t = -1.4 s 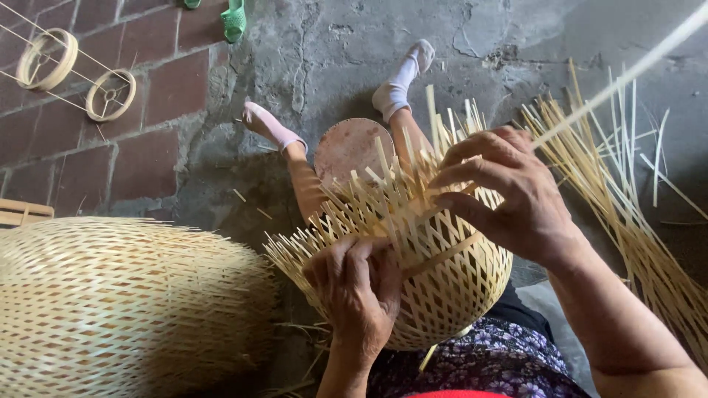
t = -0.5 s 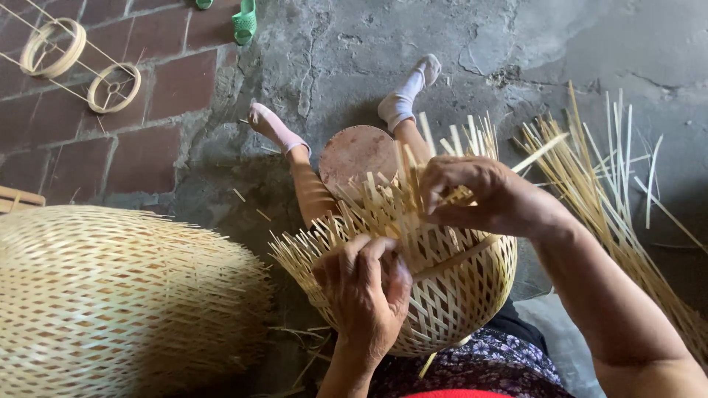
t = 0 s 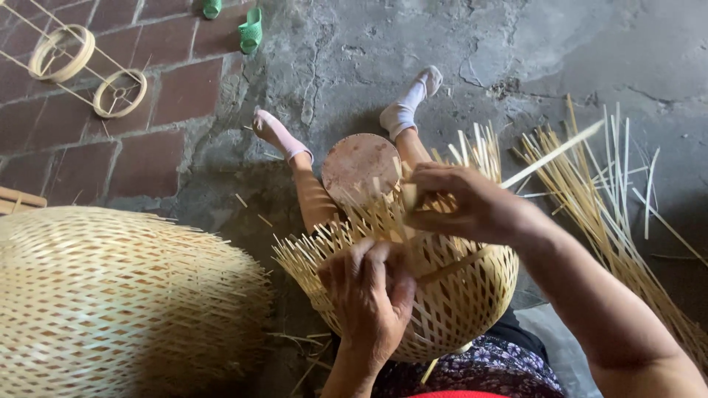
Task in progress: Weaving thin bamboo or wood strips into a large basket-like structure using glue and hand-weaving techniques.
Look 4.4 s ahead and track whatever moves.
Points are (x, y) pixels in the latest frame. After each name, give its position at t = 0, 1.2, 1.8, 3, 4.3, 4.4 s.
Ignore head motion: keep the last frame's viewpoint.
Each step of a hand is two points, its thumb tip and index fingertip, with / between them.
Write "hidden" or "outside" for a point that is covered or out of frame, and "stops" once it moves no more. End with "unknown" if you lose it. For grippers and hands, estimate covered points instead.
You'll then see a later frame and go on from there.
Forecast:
small unfinished woven bamboo basket: (416, 263) (403, 259) (392, 265) (394, 265) (388, 253) (391, 252)
long thin bamboo strip: (507, 184) (490, 189) (478, 192) (487, 181) (480, 173) (483, 170)
left hand: (406, 264)/(389, 249) (406, 274)/(385, 263) (415, 275)/(392, 266) (412, 285)/(381, 275) (365, 269)/(349, 262) (365, 268)/(350, 261)
right hand: (409, 223)/(407, 215) (390, 235)/(392, 224) (379, 249)/(369, 217) (378, 240)/(370, 221) (409, 304)/(389, 238) (410, 304)/(389, 239)

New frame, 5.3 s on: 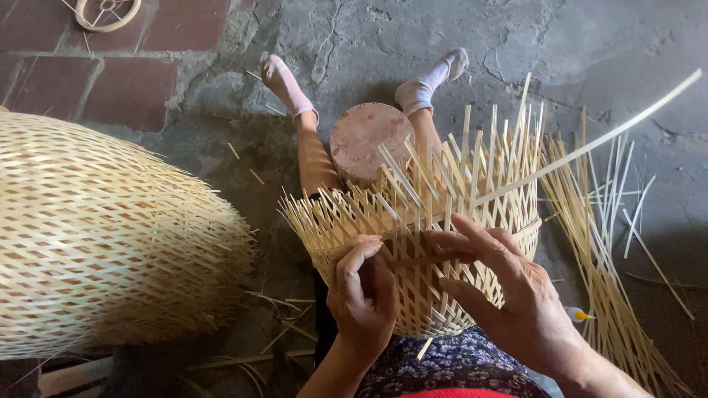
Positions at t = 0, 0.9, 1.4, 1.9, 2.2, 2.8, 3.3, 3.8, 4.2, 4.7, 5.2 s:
small unfinished woven bamboo basket: (425, 243) (414, 240) (417, 241) (426, 244) (426, 243) (432, 241) (433, 242) (433, 243) (430, 240) (435, 233) (437, 235)
long thin bamboo strip: (555, 166) (544, 168) (553, 167) (535, 191) (540, 193) (589, 203) (588, 223) (587, 211) (568, 180) (585, 170) (613, 153)
left hand: (380, 256)/(373, 245) (305, 259)/(312, 234) (294, 248)/(306, 234) (410, 284)/(352, 256) (411, 275)/(376, 248) (422, 243)/(421, 231) (426, 242)/(426, 233) (430, 241)/(412, 240) (416, 237)/(410, 228) (416, 238)/(408, 222) (412, 239)/(406, 223)
right hand: (446, 288)/(454, 215) (532, 208)/(503, 201) (541, 218)/(523, 197) (525, 207)/(514, 207) (529, 200)/(522, 211) (459, 227)/(461, 200) (448, 237)/(455, 212) (490, 233)/(481, 232) (501, 207)/(506, 188) (510, 207)/(515, 205) (478, 203)/(485, 189)

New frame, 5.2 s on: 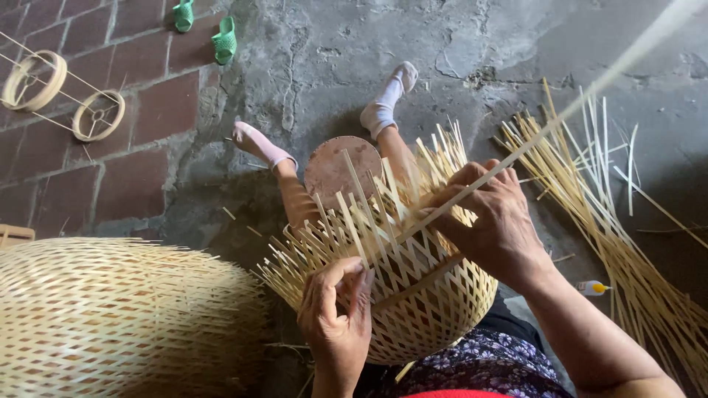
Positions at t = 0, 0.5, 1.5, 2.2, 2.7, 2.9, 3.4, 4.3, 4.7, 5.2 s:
small unfinished woven bamboo basket: (389, 263) (387, 263) (393, 260) (383, 255) (384, 262) (379, 268) (384, 272) (380, 275) stops
long thin bamboo strip: (533, 140) (533, 146) (532, 164) (482, 174) (477, 178) (480, 183) (475, 188) (476, 193) (474, 191) (467, 199)
left hand: (368, 272)/(354, 262) (369, 273)/(356, 260) (375, 273)/(366, 258) (390, 271)/(382, 243) (386, 276)/(384, 252) (391, 275)/(386, 251) (392, 275)/(384, 259) (388, 282)/(372, 264) (385, 285)/(361, 276) (385, 284)/(344, 279)
right hand: (424, 221)/(427, 205) (418, 226)/(420, 214) (475, 196)/(469, 186) (399, 229)/(389, 214) (399, 227)/(398, 216) (389, 239)/(385, 227) (381, 234)/(386, 227) (372, 254)/(370, 237) (373, 257)/(374, 245) (362, 266)/(359, 251)

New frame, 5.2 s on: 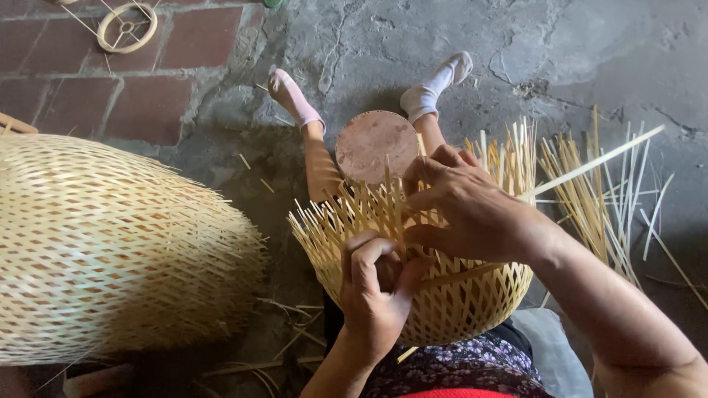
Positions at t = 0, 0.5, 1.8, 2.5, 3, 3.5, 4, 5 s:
small unfinished woven bamboo basket: (420, 252) (413, 248) (416, 240) (422, 245) (421, 240) (434, 243) (435, 246) (443, 245)
long thin bamboo strip: (538, 190) (547, 171) (541, 159) (477, 206) (549, 173) (598, 183) (555, 190) (591, 157)
left hand: (424, 260)/(391, 244) (411, 267)/(383, 246) (293, 254)/(299, 247) (400, 268)/(358, 240) (409, 234)/(409, 210) (420, 236)/(416, 225) (431, 245)/(417, 221) (432, 243)/(412, 216)
right hand: (406, 237)/(404, 223) (440, 223)/(473, 157) (548, 206)/(569, 176) (465, 202)/(486, 202) (481, 226)/(493, 218) (435, 210)/(432, 191) (457, 217)/(457, 210) (447, 206)/(443, 194)

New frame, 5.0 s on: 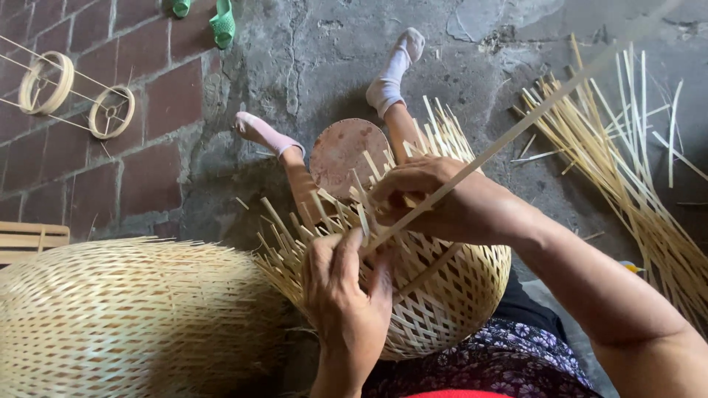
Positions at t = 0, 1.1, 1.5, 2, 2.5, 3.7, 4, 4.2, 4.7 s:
small unfinished woven bamboo basket: (396, 259) (405, 255) (387, 258) (376, 266) (375, 270) (379, 260) (379, 262) (375, 263) (367, 268)
long thin bamboo strip: (520, 127) (535, 162) (528, 177) (511, 167) (504, 189) (417, 209) (416, 215) (411, 223) (408, 232)
left hand: (391, 256)/(358, 239) (380, 259)/(372, 247) (378, 257)/(373, 255) (378, 259)/(370, 252) (375, 263)/(369, 256) (351, 264)/(340, 256) (342, 284)/(328, 285) (369, 284)/(352, 290) (317, 304)/(304, 308)
right hand: (388, 221)/(382, 208) (395, 241)/(393, 224) (394, 240)/(390, 227) (395, 240)/(382, 226) (388, 267)/(365, 248) (409, 214)/(425, 200) (409, 221)/(429, 205) (403, 228)/(423, 213) (403, 239)/(423, 225)

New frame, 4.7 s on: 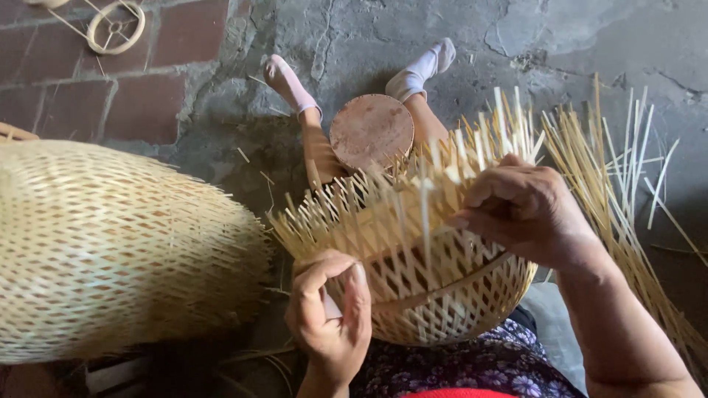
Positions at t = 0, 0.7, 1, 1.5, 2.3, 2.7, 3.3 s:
long thin bamboo strip: (462, 216) (559, 171) (572, 168) (588, 186) (577, 205) (589, 179) (581, 220)
left hand: (355, 266)/(345, 266) (402, 259)/(382, 236) (401, 255)/(384, 232) (407, 253)/(386, 213) (411, 253)/(394, 251) (413, 250)/(388, 254) (394, 249)/(387, 250)
right hand: (455, 221)/(480, 211) (567, 255)/(584, 239) (546, 266)/(562, 257) (464, 236)/(453, 213) (446, 234)/(451, 225) (455, 273)/(430, 251) (463, 234)/(452, 222)

